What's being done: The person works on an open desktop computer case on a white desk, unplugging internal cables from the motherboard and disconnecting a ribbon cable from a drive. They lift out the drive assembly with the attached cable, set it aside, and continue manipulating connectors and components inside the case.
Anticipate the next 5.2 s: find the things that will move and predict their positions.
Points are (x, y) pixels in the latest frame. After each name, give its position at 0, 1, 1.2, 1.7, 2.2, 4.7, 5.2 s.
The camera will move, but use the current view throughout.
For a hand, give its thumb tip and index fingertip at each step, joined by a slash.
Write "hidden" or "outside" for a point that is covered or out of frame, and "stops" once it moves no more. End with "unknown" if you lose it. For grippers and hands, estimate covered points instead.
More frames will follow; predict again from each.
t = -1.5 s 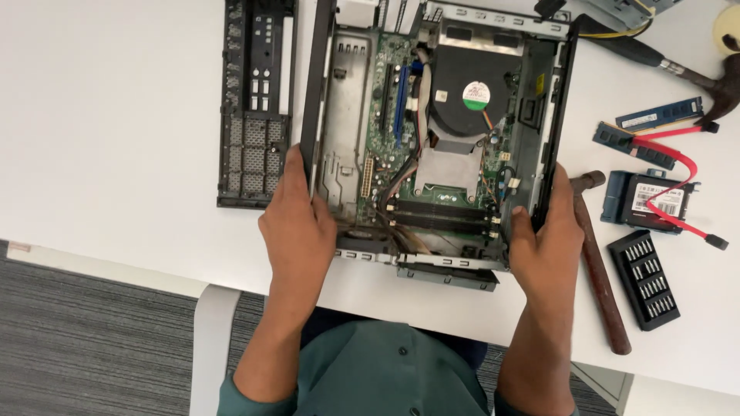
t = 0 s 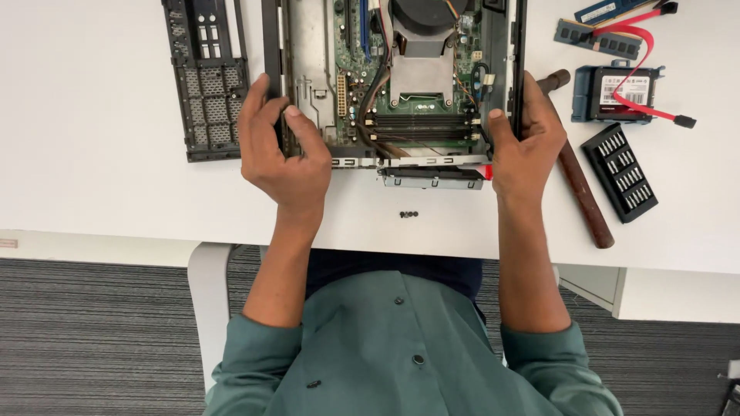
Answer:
open desktop computer case: (393, 49) (379, 47) (379, 47) (379, 47) (379, 47) (378, 61) (379, 62)
black and metal port module: (432, 178) (432, 178) (432, 178) (432, 178) (432, 178) (422, 203) (418, 202)
left hand: (287, 109)/(283, 97) (356, 219)/(358, 212) (361, 222)/(368, 217) (370, 208)/(398, 205) outside unknown
right hand: (494, 112)/(515, 70) (413, 245)/(391, 218) (411, 240)/(395, 217) (395, 256)/(379, 235) (466, 183)/(470, 175) (368, 208)/(376, 184) (363, 205)/(369, 185)

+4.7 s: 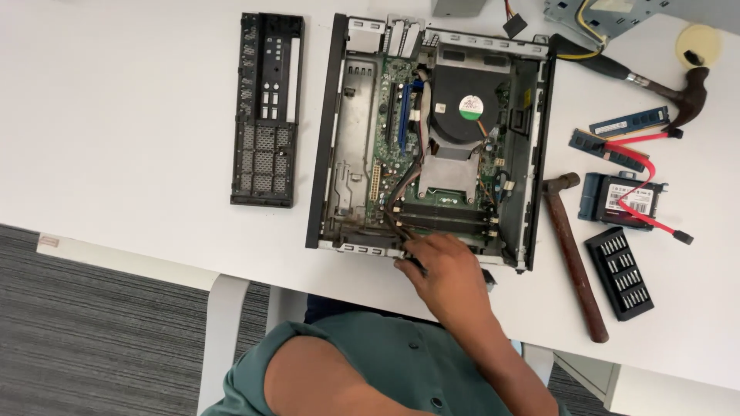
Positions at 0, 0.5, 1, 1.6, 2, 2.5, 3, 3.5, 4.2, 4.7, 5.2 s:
black and metal port module: (449, 268) (444, 267) (443, 271) (441, 266) (437, 265) (437, 265) (437, 265) (437, 265) (441, 269) (424, 280) (441, 284)
black cable with blue connector: (406, 176) (406, 176) (406, 176) (406, 176) (409, 180) (397, 170) (404, 172) (411, 170) (407, 172) (414, 176) (433, 160)
gray ribbon cable: (424, 113) (424, 113) (424, 113) (424, 113) (429, 113) (411, 108) (419, 115) (422, 114) (422, 114) (429, 116) (445, 105)
right hand: (401, 264)/(411, 244) (397, 261)/(404, 244) (402, 265)/(413, 246) (407, 256)/(414, 236) (448, 231)/(452, 219) (444, 232)/(447, 219) (468, 218)/(467, 192) (438, 222)/(433, 210) (454, 271)/(451, 255) (437, 296)/(437, 268) (444, 302)/(456, 271)

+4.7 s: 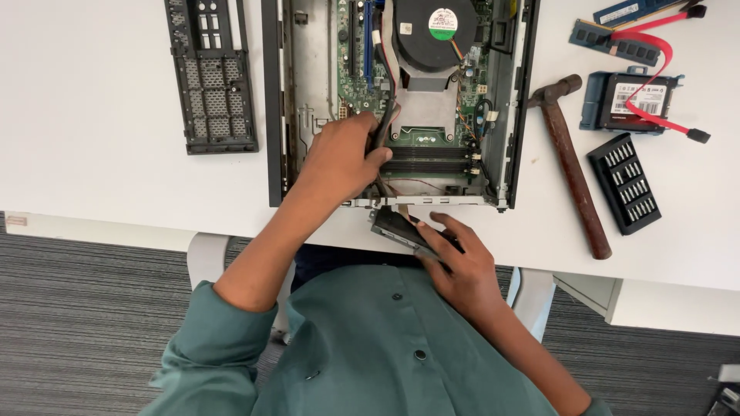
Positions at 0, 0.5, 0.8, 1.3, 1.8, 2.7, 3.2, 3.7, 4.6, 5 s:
black and metal port module: (413, 236) (432, 235) (422, 230) (422, 235) (420, 234) (426, 230) (428, 232) (433, 232) (431, 224) (431, 224)
black cable with blue connector: (383, 125) (392, 110) stops
gray ribbon cable: (388, 44) (402, 29) (402, 29) (402, 29) (402, 29) (402, 29) (402, 29) (402, 29) (370, 51) (371, 49)
left hand: (388, 156)/(371, 144) (372, 167)/(366, 143) (379, 174)/(371, 149) (389, 186)/(383, 180) (391, 191)/(379, 190) (385, 213)/(384, 199) (386, 211)/(385, 196) (384, 211)/(384, 175) (381, 15)/(371, 17) (377, 2)/(363, 6)
right hand: (428, 249)/(425, 221) (437, 253)/(447, 220) (426, 241)/(441, 213) (416, 241)/(439, 218) (414, 241)/(438, 217) (415, 245)/(430, 215) (426, 250)/(435, 237) (437, 256)/(447, 219) (478, 239)/(472, 208) (447, 52)/(444, 24)

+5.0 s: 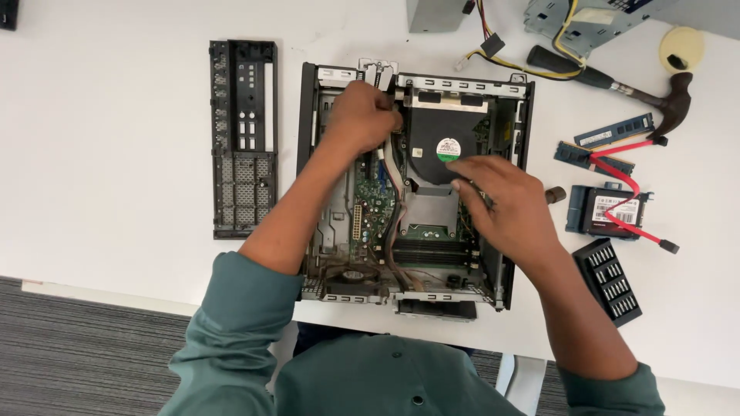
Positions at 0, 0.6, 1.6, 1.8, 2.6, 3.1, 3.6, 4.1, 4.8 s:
open desktop computer case: (412, 187) (412, 187) (412, 187) (412, 187) (412, 187) (412, 187) (407, 181) (394, 174) (418, 183)
black cable with blue connector: (395, 214) (397, 215) (408, 212) (410, 213) (414, 209) (413, 210) (386, 194) (382, 176) (394, 192)
gray ribbon cable: (391, 164) (396, 145) (412, 147) (413, 147) (413, 145) (412, 140) (368, 106) (355, 96) (370, 111)
left hand: (396, 120)/(384, 120) (384, 153)/(392, 136) (380, 138)/(398, 129) (383, 138)/(392, 136) (389, 137)/(397, 129) (369, 150)/(387, 134) (319, 186)/(319, 145) (312, 193)/(315, 142) (403, 185)/(379, 138)
right hand: (458, 184)/(456, 162) (383, 178)/(411, 145) (423, 157)/(419, 139) (424, 155)/(420, 138) (427, 155)/(424, 145) (426, 156)/(424, 145) (385, 143)/(386, 126) (388, 142)/(383, 125) (404, 151)/(395, 131)

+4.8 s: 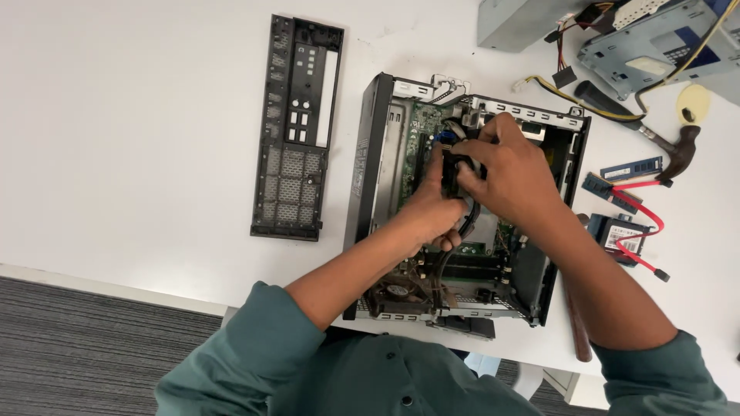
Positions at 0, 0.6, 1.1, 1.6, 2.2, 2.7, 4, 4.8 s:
open desktop computer case: (465, 202) (465, 202) (465, 202) (465, 202) (465, 202) (465, 202) (465, 202) (440, 217)
black cable with blue connector: (469, 220) (470, 220) (466, 222) (462, 230) (463, 232) (461, 232) (459, 227) (454, 234)
gray ribbon cable: (458, 132) (473, 164) (474, 163) hidden hidden hidden (466, 127) (456, 139)
left hand: (462, 207)/(431, 150) (466, 179)/(457, 155) (453, 177)/(448, 156) (448, 176)/(458, 167) (448, 171)/(460, 162) (445, 174)/(457, 157) (437, 161)/(451, 150) (372, 210)/(356, 146)
right hand: (465, 171)/(459, 150) (463, 180)/(466, 146) (491, 178)/(481, 151) (458, 175)/(461, 164) (460, 177)/(459, 169) (463, 170)/(459, 166) (462, 163)/(458, 160) (458, 176)/(456, 173)

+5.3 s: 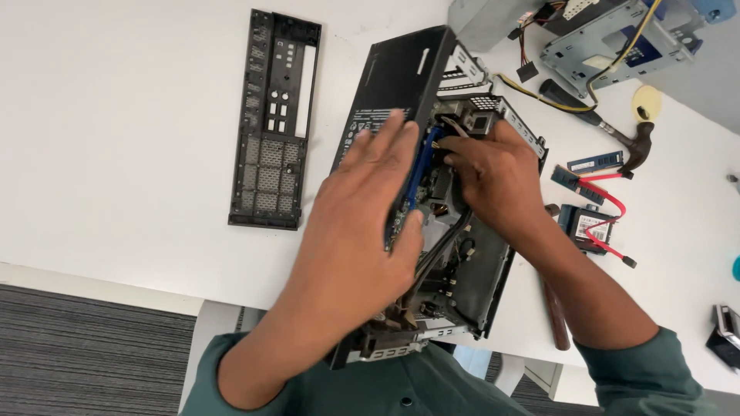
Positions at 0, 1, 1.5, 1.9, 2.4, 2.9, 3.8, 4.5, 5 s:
open desktop computer case: (435, 202) (473, 210) (482, 212) (486, 214) (489, 216) (485, 222) (463, 215) stops
black cable with blue connector: (454, 231) (486, 234) (485, 233) (489, 232) (489, 232) (487, 236) (504, 239) (507, 242) (497, 236)
left hand: (414, 217)/(409, 124) (478, 258)/(402, 118) (488, 256)/(415, 114) (497, 253)/(420, 116) (494, 251)/(427, 117) (484, 248)/(408, 117) (391, 217)/(350, 138) (367, 207)/(347, 145) (368, 202)/(349, 142)
right hand: (456, 157)/(443, 139) (497, 170)/(476, 155) (502, 176)/(478, 163) (506, 171)/(479, 147) (502, 173)/(474, 163) (500, 190)/(513, 182) (551, 192)/(569, 163) (557, 200)/(549, 173) (542, 187)/(537, 156)

